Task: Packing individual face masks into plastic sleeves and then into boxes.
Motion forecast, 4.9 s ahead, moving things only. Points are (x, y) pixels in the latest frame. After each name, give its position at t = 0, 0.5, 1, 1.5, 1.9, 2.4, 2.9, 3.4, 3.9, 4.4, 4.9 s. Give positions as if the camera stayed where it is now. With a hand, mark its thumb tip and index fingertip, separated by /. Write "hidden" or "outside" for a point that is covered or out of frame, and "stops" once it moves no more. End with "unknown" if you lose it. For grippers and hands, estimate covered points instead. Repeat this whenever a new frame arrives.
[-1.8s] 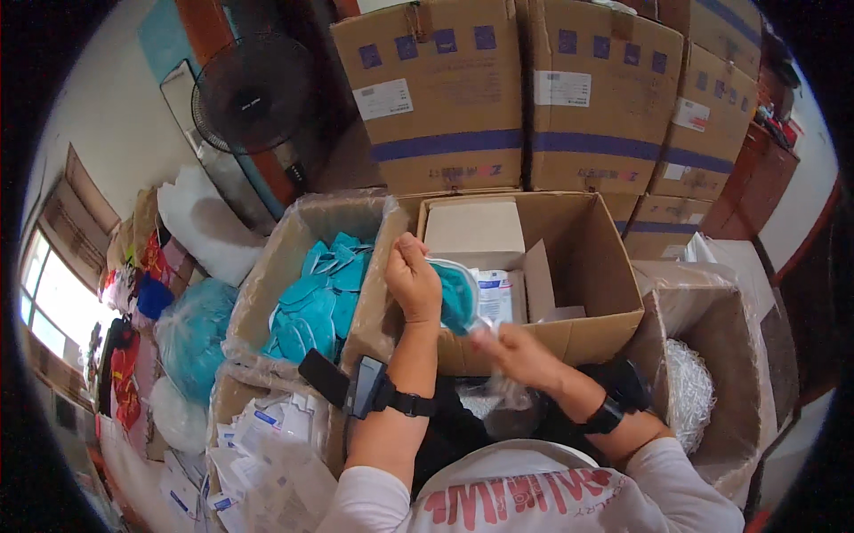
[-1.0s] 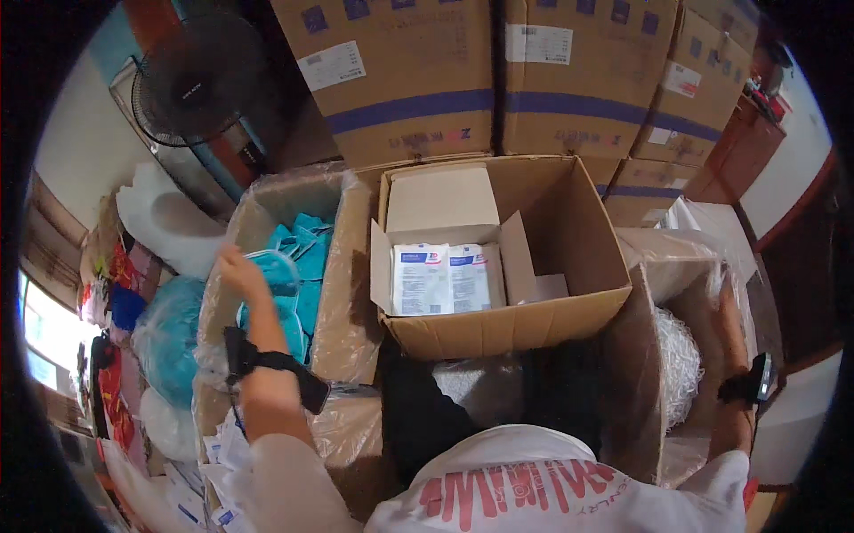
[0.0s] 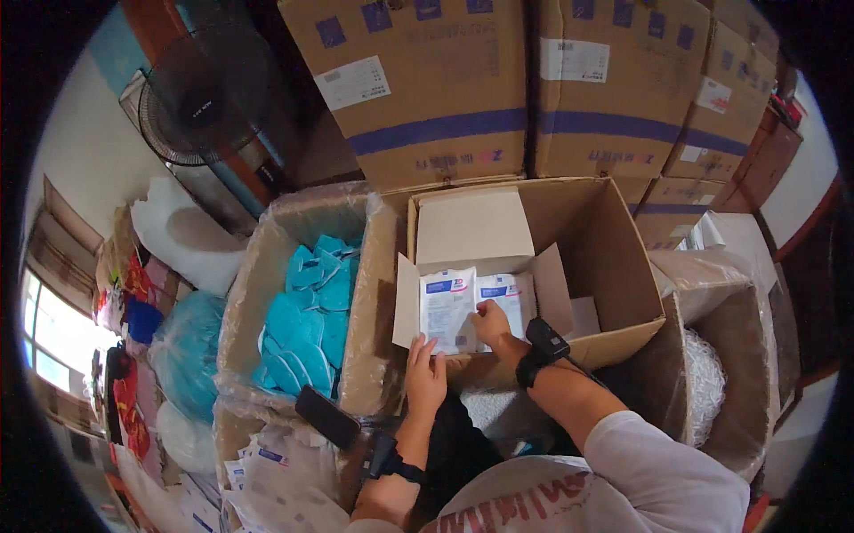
white printed mask packet: (447, 310) (451, 303) (510, 322) (548, 450) (519, 490) (512, 488) (473, 442) (504, 439) (496, 432) (496, 431) (481, 426)
left hand: (441, 356)/(435, 341) (432, 346)/(429, 336) (471, 292)/(470, 279) (546, 400)/(556, 385) (549, 455)/(537, 448) (528, 425)/(530, 430) (456, 367)/(458, 366) (480, 373)/(478, 368) (464, 372)/(463, 366) (461, 375)/(460, 367) (428, 387)/(434, 384)
right hand: (469, 314)/(477, 310) (470, 308)/(478, 308) (540, 344)/(536, 341) (567, 399)/(571, 389) (553, 464)/(564, 447) (547, 451)/(553, 440) (542, 496)/(548, 482) (525, 417)/(526, 406) (507, 421)/(501, 416) (499, 415)/(496, 408) (540, 389)/(542, 377)

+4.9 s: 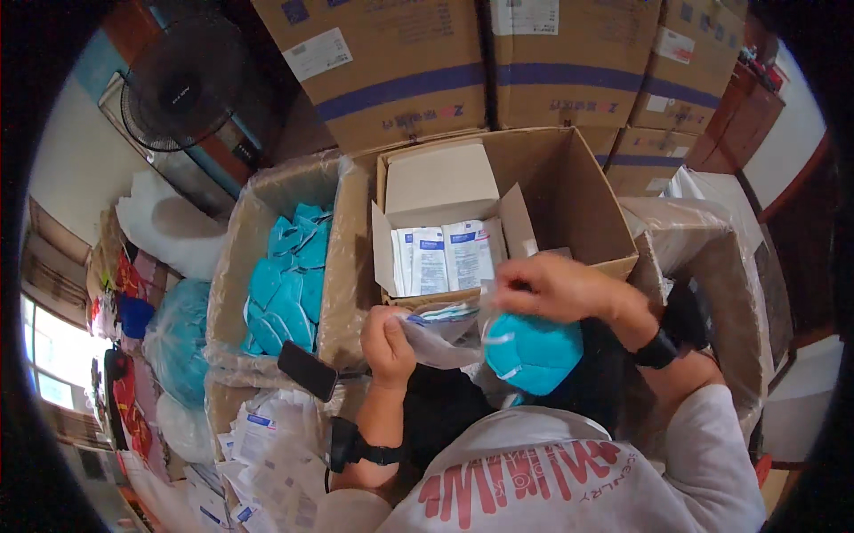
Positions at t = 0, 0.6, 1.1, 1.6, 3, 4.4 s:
white printed mask packet: (438, 336) (435, 375) (252, 302) (257, 318) stops
teal folded face masks: (532, 350) (517, 394) (630, 215) (565, 264) (517, 279) (509, 327)
left hand: (392, 313)/(400, 313) (445, 331)/(442, 327) (216, 310)/(225, 300) (328, 252)/(330, 235) (445, 294)/(464, 277) (504, 307)/(501, 292)
right hand: (499, 303)/(503, 296) (471, 356)/(473, 348) (660, 216)/(639, 214) (594, 242)/(584, 244) (583, 288)/(574, 292) (528, 335)/(525, 296)

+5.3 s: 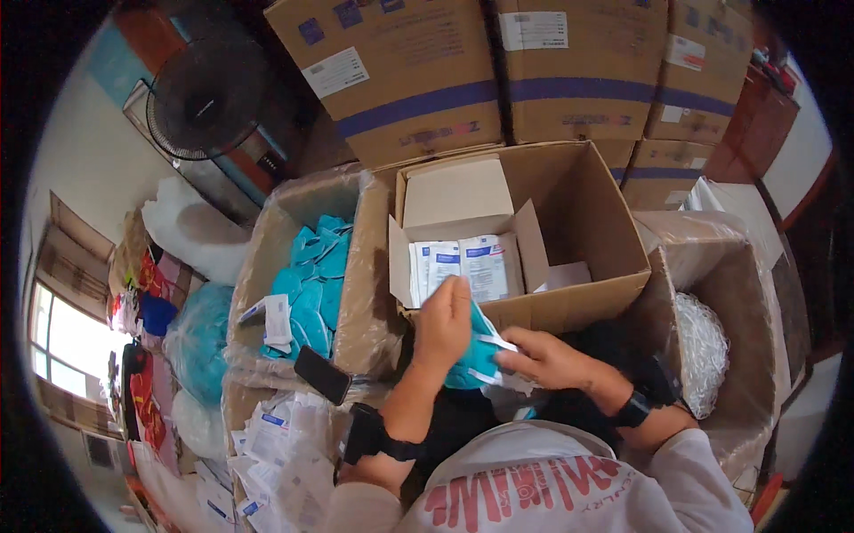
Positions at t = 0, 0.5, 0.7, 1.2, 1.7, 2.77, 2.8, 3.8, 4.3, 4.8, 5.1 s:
teal folded face masks: (472, 352) (426, 426) (467, 447) (450, 457) (504, 443) (459, 335) (462, 333) (409, 370) (461, 437) (455, 433) (466, 442)
left hand: (464, 281)/(462, 293) (478, 401)/(474, 392) (499, 412)/(511, 404) (500, 435)/(493, 438) (516, 453)/(511, 446) (428, 252)/(445, 273) (429, 248)/(446, 270) (444, 339)/(432, 321) (468, 392)/(485, 390) (530, 434)/(519, 425) (538, 445)/(535, 432)
right hand: (500, 357)/(498, 352) (536, 352)/(534, 357) (513, 381)/(509, 379) (505, 434)/(511, 441) (530, 444)/(536, 455) (531, 274)/(507, 304) (519, 277)/(491, 310) (502, 369)/(496, 373) (491, 401)/(486, 408) (538, 436)/(548, 438) (577, 457)/(573, 461)

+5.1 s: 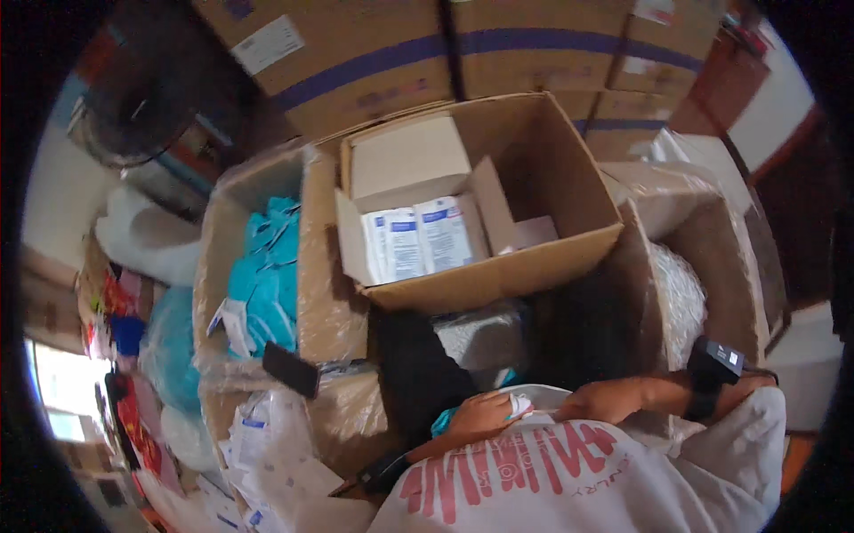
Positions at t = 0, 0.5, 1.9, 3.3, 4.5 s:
teal folded face masks: (448, 421) (459, 389) (397, 363) (415, 251) (362, 219)
left hand: (523, 416)/(518, 402) (476, 356)/(484, 341) (426, 298)/(417, 301) (352, 174)/(382, 198) (292, 191)/(320, 197)
right hand: (567, 427)/(563, 429) (697, 274)/(690, 275) (494, 326)/(490, 268) (489, 183)/(468, 207) (461, 379)/(451, 368)

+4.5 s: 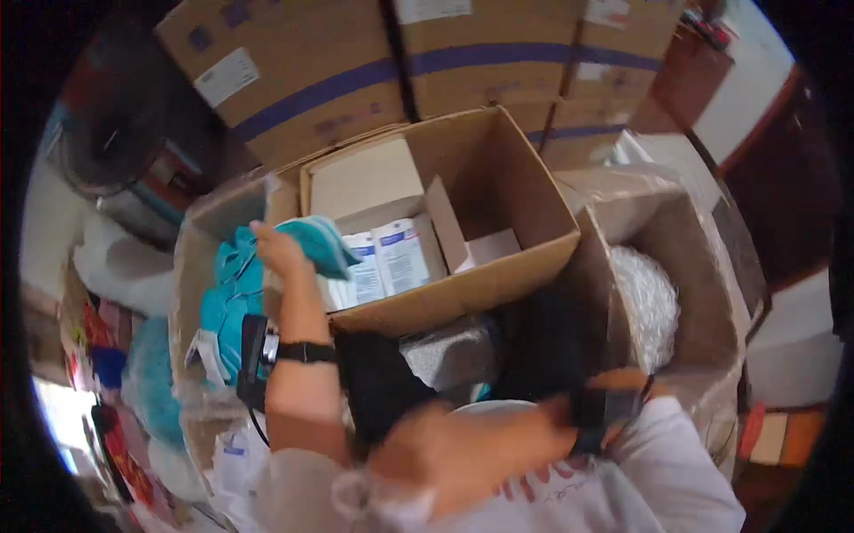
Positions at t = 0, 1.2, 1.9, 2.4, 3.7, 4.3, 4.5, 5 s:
teal folded face masks: (318, 247) (201, 317) (225, 311) hidden hidden hidden hidden hidden
white printed mask packet: (402, 256) (402, 256) (410, 258) (377, 257) (393, 423) (400, 427) (395, 416) (395, 393)
teal folded face masks: hidden hidden hidden hidden hidden hidden (391, 392) (409, 378)
left hand: (253, 221)/(279, 226) (167, 294)/(170, 293) (379, 295)/(375, 286) (343, 296)/(342, 294) (418, 387)/(408, 380) (399, 372)/(408, 382) (373, 349)/(379, 354) (363, 329)/(365, 325)
right hand: (411, 396)/(401, 386) (539, 234)/(536, 224) (414, 251)/(432, 245) (401, 244)/(410, 235) (429, 394)/(449, 376) (429, 435)/(432, 426) (434, 439)/(443, 425) (429, 382)/(439, 362)

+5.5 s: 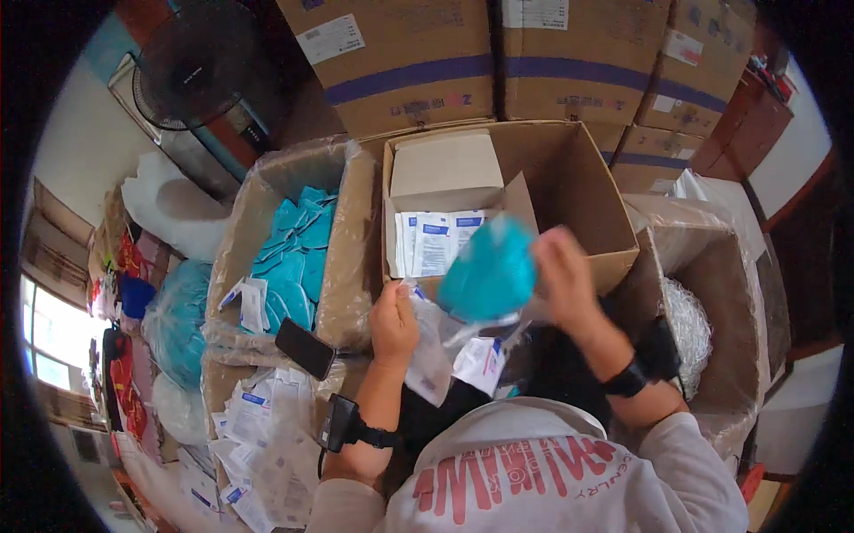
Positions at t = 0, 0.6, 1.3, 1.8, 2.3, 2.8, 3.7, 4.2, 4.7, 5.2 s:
white printed mask packet: (434, 349) (447, 340) (431, 362) (238, 452) hidden hidden hidden hidden hidden hidden
teal folded face masks: (488, 272) (516, 354) (482, 331) (607, 189) (590, 219) (561, 263) (472, 278) (490, 291) (466, 292) (468, 319)
left hand: (401, 289)/(404, 285) (430, 313)/(437, 303) (400, 307)/(402, 303) (217, 460)/(209, 462) (351, 453)/(347, 448) (318, 454)/(321, 447) (451, 271)/(451, 259) (449, 309)/(454, 288) (446, 288)/(445, 271) (457, 297)/(453, 279)
right hand: (538, 249)/(536, 255) (473, 317)/(469, 305) (487, 279)/(484, 285) (629, 215)/(615, 203) (609, 215)/(603, 219) (581, 245)/(575, 249) (618, 259)/(594, 259) (542, 262)/(529, 262) (535, 299)/(534, 290) (492, 328)/(492, 311)

